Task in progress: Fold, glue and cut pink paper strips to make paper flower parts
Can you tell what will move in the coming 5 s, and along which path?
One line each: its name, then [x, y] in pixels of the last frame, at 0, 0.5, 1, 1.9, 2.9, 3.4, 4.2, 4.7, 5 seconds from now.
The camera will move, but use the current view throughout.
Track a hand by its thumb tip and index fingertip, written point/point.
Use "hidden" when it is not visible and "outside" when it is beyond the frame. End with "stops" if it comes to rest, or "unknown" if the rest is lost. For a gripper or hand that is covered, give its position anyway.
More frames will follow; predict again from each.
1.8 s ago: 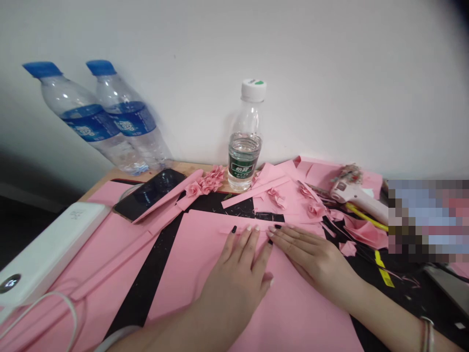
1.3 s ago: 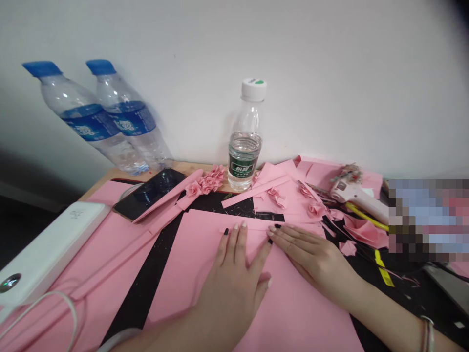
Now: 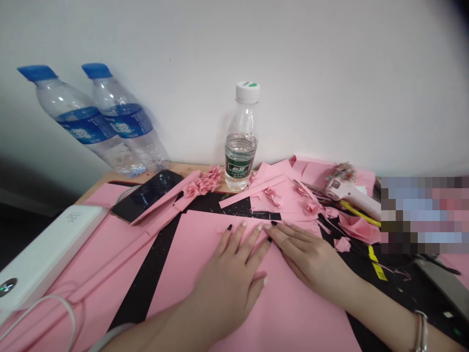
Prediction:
left hand: [261, 270]/[272, 239] [258, 271]/[270, 240] [257, 270]/[270, 242] [256, 280]/[261, 244] [237, 251]/[231, 239] [228, 226]/[234, 229] [242, 232]/[249, 239] [236, 229]/[243, 231] [220, 235]/[239, 228]
right hand: [285, 247]/[264, 229] [279, 261]/[268, 233] [294, 265]/[291, 235] [304, 266]/[306, 235] [321, 251]/[313, 237] [305, 232]/[300, 235] [302, 243]/[287, 238] [304, 243]/[279, 231] [306, 246]/[282, 231]

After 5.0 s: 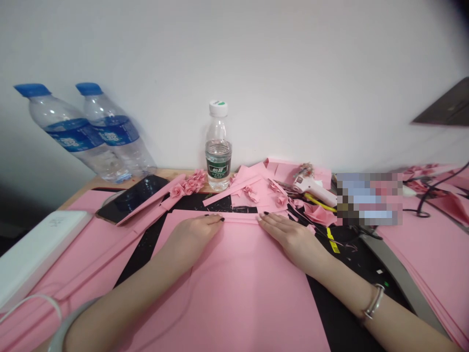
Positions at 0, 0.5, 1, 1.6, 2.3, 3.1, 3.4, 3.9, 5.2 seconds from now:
pink paper strip: [242, 219] [241, 218] [241, 217] [245, 219] [250, 221] [251, 221] [252, 222] [251, 225] [247, 225]
left hand: [203, 228]/[221, 222] [228, 243]/[235, 224] [229, 241]/[229, 222] [216, 221]/[216, 227] [236, 237]/[248, 228] [232, 240]/[250, 228] [232, 239]/[249, 229] [232, 240]/[248, 230] [221, 246]/[243, 231]
right hand: [276, 230]/[257, 221] [251, 250]/[246, 223] [255, 247]/[251, 222] [282, 226]/[277, 226] [276, 218]/[267, 220] [278, 223]/[267, 222] [281, 228]/[267, 224] [293, 236]/[277, 222] [280, 241]/[264, 223]

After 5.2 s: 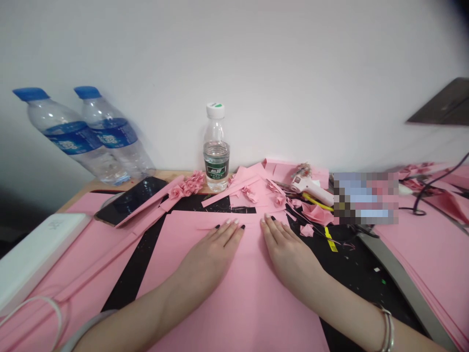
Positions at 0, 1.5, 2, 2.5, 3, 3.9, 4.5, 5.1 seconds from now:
left hand: [220, 247]/[242, 232] [242, 245]/[244, 224] [205, 239]/[207, 221] [209, 219]/[211, 227] [214, 222]/[216, 230] [213, 235]/[219, 239] [218, 244]/[224, 237] [228, 253]/[237, 232]
right hand: [278, 241]/[263, 222] [271, 241]/[254, 222] [292, 241]/[278, 223] [275, 219]/[269, 220] [274, 224]/[268, 231] [281, 237]/[264, 229] [271, 248]/[258, 231] [233, 278]/[240, 231]

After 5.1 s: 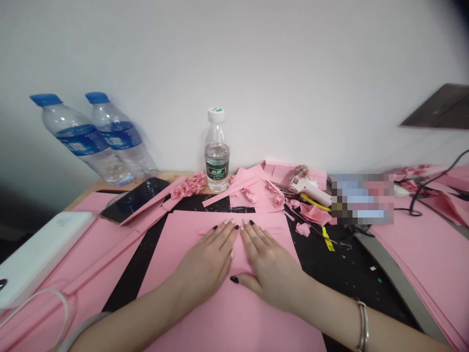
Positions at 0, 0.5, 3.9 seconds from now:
left hand: [227, 251]/[237, 231] [202, 244]/[210, 233] unknown
right hand: [232, 275]/[240, 230] [279, 243]/[276, 230] [280, 237]/[262, 226]

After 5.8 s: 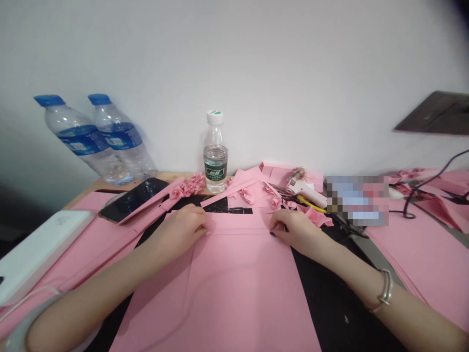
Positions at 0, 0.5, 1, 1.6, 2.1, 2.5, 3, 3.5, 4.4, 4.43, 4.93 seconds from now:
pink paper strip: [238, 230] [241, 229] [240, 238] [239, 238] [241, 239] [239, 238] [240, 225] [238, 218] stops
left hand: [207, 226]/[207, 238] [205, 228]/[209, 237] [201, 243]/[207, 250] [222, 262]/[237, 244] [199, 256]/[210, 249] [205, 236]/[206, 246] [206, 223]/[210, 234] [202, 223]/[214, 227] [210, 229]/[214, 218] [209, 230]/[213, 219] [205, 214]/[205, 223]
right hand: [279, 229]/[272, 233] [281, 230]/[276, 239] [276, 243]/[274, 249] [236, 277]/[236, 241] [286, 249]/[278, 238] [278, 235]/[271, 235] [276, 226]/[272, 236] [274, 228]/[263, 229] [263, 243]/[259, 221] [266, 242]/[261, 221] [280, 218]/[276, 226]

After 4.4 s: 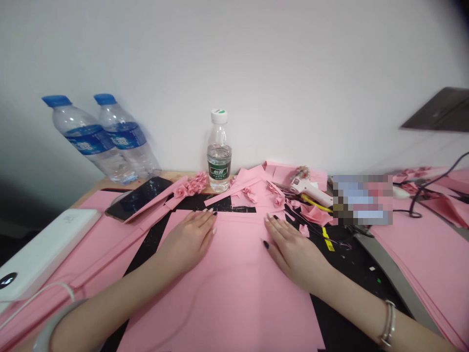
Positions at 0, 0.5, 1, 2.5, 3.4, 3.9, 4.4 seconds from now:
left hand: [213, 228]/[217, 218] [209, 213]/[209, 221] [208, 215]/[210, 220] [223, 218]/[228, 228] [212, 224]/[222, 231] [202, 231]/[219, 231] [227, 249]/[237, 232]
right hand: [270, 241]/[265, 220] [283, 217]/[280, 225] [277, 217]/[287, 225] [269, 227]/[267, 228] [269, 225]/[262, 228] [273, 233]/[260, 229] [240, 249]/[237, 226]

